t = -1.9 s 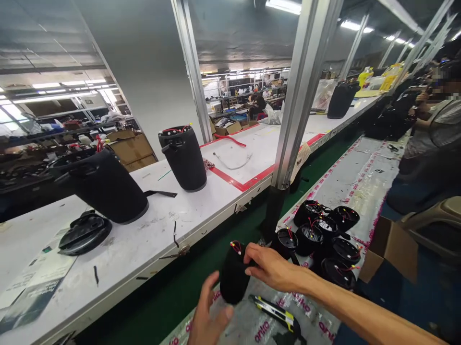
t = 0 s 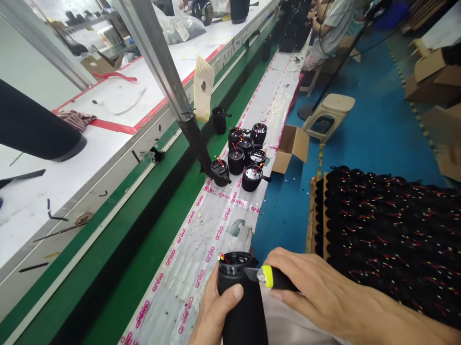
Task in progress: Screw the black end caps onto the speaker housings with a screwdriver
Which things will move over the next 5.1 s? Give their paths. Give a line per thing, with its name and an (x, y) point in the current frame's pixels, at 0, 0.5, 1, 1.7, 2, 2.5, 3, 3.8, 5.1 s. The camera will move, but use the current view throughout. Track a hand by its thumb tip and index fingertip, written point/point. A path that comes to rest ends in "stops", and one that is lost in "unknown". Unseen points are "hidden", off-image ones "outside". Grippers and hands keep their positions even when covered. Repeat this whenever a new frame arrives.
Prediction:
black cylindrical speaker housing: (242, 301) (242, 310) (242, 311) (243, 309) (245, 310) (247, 311) (246, 309) (247, 318) (248, 314)
black and yellow utility knife: (276, 278) (270, 286) (270, 289) (270, 288) (271, 289) (268, 289) (273, 273) (273, 286) (271, 280)
left hand: (239, 282)/(238, 257) (241, 290)/(232, 257) (245, 291)/(235, 260) (246, 288)/(236, 261) (251, 290)/(236, 263) (252, 288)/(238, 261) (239, 285)/(235, 256) (251, 294)/(244, 265) (259, 289)/(242, 260)
right hand: (278, 289)/(265, 273) (279, 286)/(270, 287) (285, 285)/(274, 290) (290, 288)/(272, 284) (290, 286)/(275, 286) (282, 281)/(274, 284) (266, 279)/(264, 276) (270, 287)/(275, 292) (267, 285)/(276, 290)

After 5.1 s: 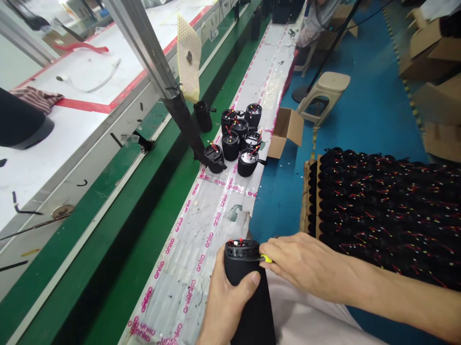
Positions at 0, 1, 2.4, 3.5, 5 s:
black and yellow utility knife: (269, 259) (270, 263) (270, 264) (274, 250) (271, 266)
left hand: (258, 268)/(240, 242) (258, 270)/(227, 239) (257, 273)/(231, 243) (241, 274)/(235, 245) (258, 277)/(237, 245)
right hand: (266, 263)/(275, 267) (266, 267)/(273, 269) (279, 261)/(274, 267) (266, 253)/(271, 258) (274, 259)/(275, 266)

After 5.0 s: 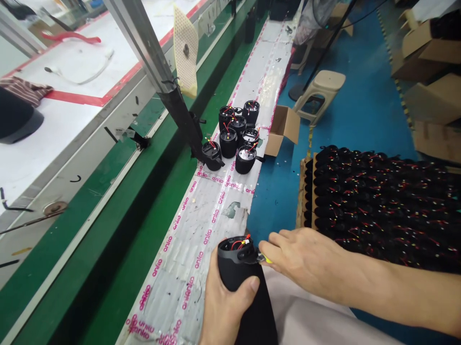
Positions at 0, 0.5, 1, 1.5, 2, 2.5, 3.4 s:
black and yellow utility knife: (269, 261) (263, 260) (265, 256) (266, 249) (258, 244) (265, 253) (261, 259)
left hand: (257, 272)/(236, 242) (257, 267)/(238, 242) (240, 270)/(238, 238) (231, 264)/(229, 238) (239, 274)/(227, 240) (243, 266)/(230, 239) (252, 269)/(225, 240)
right hand: (273, 254)/(274, 261) (276, 253)/(270, 259) (260, 256)/(265, 257) (256, 253)/(261, 254) (244, 264)/(254, 252) (259, 254)/(259, 254) (280, 252)/(268, 256)

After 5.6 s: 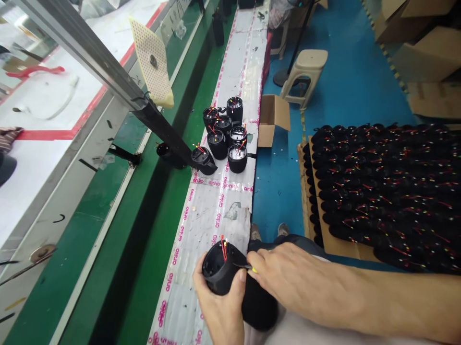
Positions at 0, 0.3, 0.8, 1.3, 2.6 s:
black and yellow utility knife: (256, 271) (256, 275) (256, 273) (256, 272) (262, 254)
left hand: (233, 265)/(206, 255) (234, 266)/(211, 254) (228, 266)/(212, 254) (235, 265)/(211, 253) (197, 263)/(218, 249)
right hand: (268, 275)/(264, 278) (273, 278)/(259, 274) (264, 276)/(263, 281) (269, 276)/(264, 279) (254, 287)/(246, 250)

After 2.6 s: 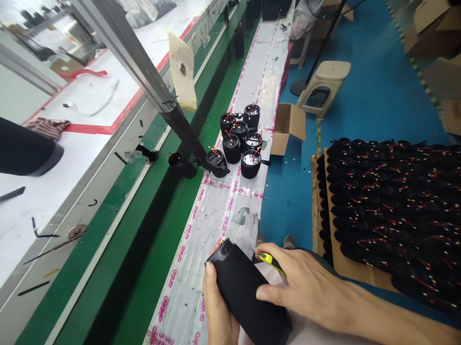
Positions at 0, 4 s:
black cylindrical speaker housing: (247, 292) (247, 265)
black and yellow utility knife: (271, 261) (276, 249)
left hand: (207, 260)/(226, 249) (248, 255)/(230, 227)
right hand: (261, 292)/(254, 254) (283, 261)/(264, 246)

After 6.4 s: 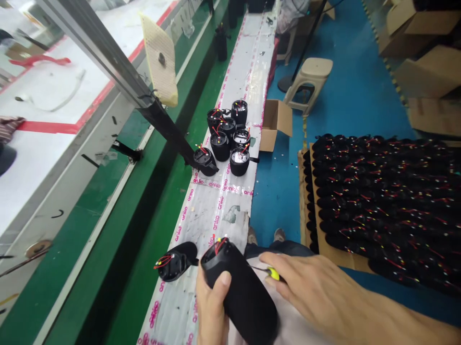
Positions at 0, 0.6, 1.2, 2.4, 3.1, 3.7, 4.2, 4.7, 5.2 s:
black cylindrical speaker housing: (241, 290) (252, 297) (253, 297) (257, 298) (257, 295) (257, 296) (258, 294) (256, 294) (256, 289)
black and yellow utility knife: (276, 275) (284, 252) (285, 249) (287, 246) (269, 257) (268, 260) (269, 260) (280, 249) (268, 238)
left hand: (222, 266)/(212, 251) (238, 275)/(225, 245) (241, 273)/(227, 243) (249, 280)/(229, 247) (240, 274)/(234, 244) (241, 273)/(236, 243) (245, 275)/(238, 242) (227, 267)/(237, 245) (225, 253)/(234, 240)
right hand: (280, 285)/(263, 270) (278, 262)/(266, 267) (279, 257)/(268, 263) (281, 254)/(272, 260) (263, 256)/(270, 255) (267, 254)/(272, 257) (274, 251)/(275, 259) (271, 254)/(267, 254) (256, 249)/(263, 251)

